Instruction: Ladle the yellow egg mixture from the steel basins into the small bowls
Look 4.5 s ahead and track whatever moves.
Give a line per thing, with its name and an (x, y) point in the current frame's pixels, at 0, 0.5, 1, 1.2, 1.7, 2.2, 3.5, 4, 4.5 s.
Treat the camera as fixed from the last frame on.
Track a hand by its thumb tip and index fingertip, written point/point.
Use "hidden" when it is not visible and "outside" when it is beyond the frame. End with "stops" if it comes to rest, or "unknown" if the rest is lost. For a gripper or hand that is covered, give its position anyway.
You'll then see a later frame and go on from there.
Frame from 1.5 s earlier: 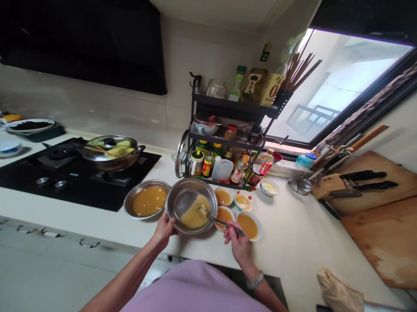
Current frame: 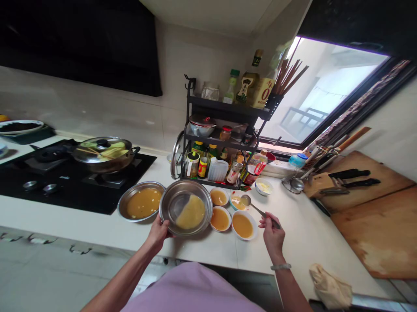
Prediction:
small steel ladle: (259, 211) (237, 214) (219, 223) (221, 223) (225, 223) (226, 222) (253, 209) (218, 223) (224, 220)
right hand: (266, 215)/(266, 213) (248, 222)/(244, 216) (233, 224)/(230, 222) (235, 224)/(233, 223) (239, 223)/(237, 223) (239, 223)/(237, 222) (261, 218)/(258, 212) (229, 226)/(225, 222) (238, 221)/(236, 220)

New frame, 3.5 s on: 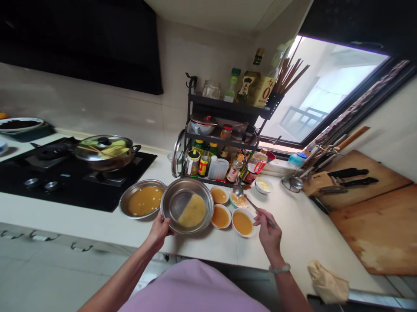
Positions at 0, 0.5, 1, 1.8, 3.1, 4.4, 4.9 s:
small steel ladle: (253, 206) (219, 220) (224, 217) (262, 209) (222, 219) (256, 207) (221, 219)
right hand: (261, 215)/(258, 210) (229, 222)/(226, 219) (238, 218)/(237, 217) (271, 212)/(270, 211) (236, 221)/(234, 219) (263, 220)/(258, 214) (231, 223)/(227, 220)

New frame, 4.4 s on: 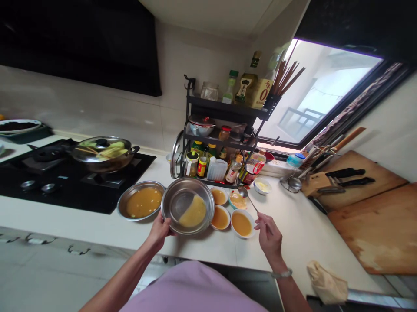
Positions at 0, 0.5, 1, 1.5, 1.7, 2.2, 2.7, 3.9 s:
small steel ladle: (254, 208) (219, 220) (223, 217) (243, 211) (257, 210) (249, 208) (219, 221) (259, 210)
right hand: (261, 220)/(257, 215) (230, 224)/(226, 221) (237, 219)/(235, 218) (256, 213)/(256, 213) (269, 211)/(269, 211) (259, 219)/(254, 214) (232, 223)/(229, 221) (267, 214)/(266, 212)

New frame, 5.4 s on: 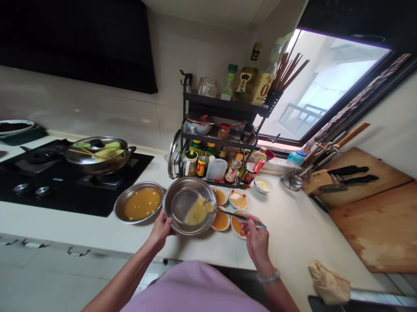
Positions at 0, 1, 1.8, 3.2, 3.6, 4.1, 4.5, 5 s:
small steel ladle: (234, 215) (243, 211) (222, 220) (252, 212) (220, 221) (222, 223) (247, 215) (257, 210)
right hand: (247, 217)/(245, 216) (255, 223)/(250, 216) (237, 220)/(235, 219) (262, 224)/(258, 217) (230, 230)/(226, 225) (237, 224)/(235, 223) (262, 218)/(261, 217) (263, 221)/(260, 216)

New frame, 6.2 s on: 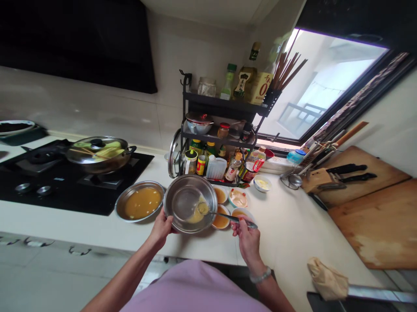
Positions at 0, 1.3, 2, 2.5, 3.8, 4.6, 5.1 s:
small steel ladle: (226, 216) (245, 210) (223, 219) (239, 213) (219, 219) (253, 211) (256, 209)
right hand: (240, 217)/(239, 217) (257, 220)/(252, 214) (237, 221)/(235, 220) (254, 215)/(253, 214) (230, 228)/(226, 224) (267, 213)/(266, 213) (261, 218)/(258, 213)

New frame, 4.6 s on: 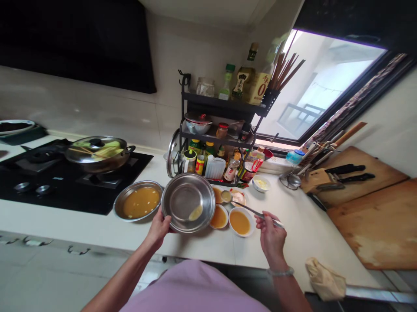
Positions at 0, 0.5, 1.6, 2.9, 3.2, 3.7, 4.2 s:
round steel basin: (188, 203) (188, 203) (186, 206) (181, 209) stops
small steel ladle: (251, 211) (253, 208) (221, 222) (254, 239) (259, 241) (259, 241) (263, 242)
left hand: (173, 217)/(172, 205) (172, 218)/(172, 205) (169, 221)/(169, 210) (168, 225)/(166, 219) (169, 225)/(167, 219) (162, 222)/(164, 225) (162, 223)/(160, 226)
right hand: (264, 212)/(263, 212) (259, 217)/(256, 213) (236, 223)/(234, 223) (259, 252)/(255, 246) (271, 245)/(270, 244) (268, 248)/(267, 246) (279, 248)/(279, 249)

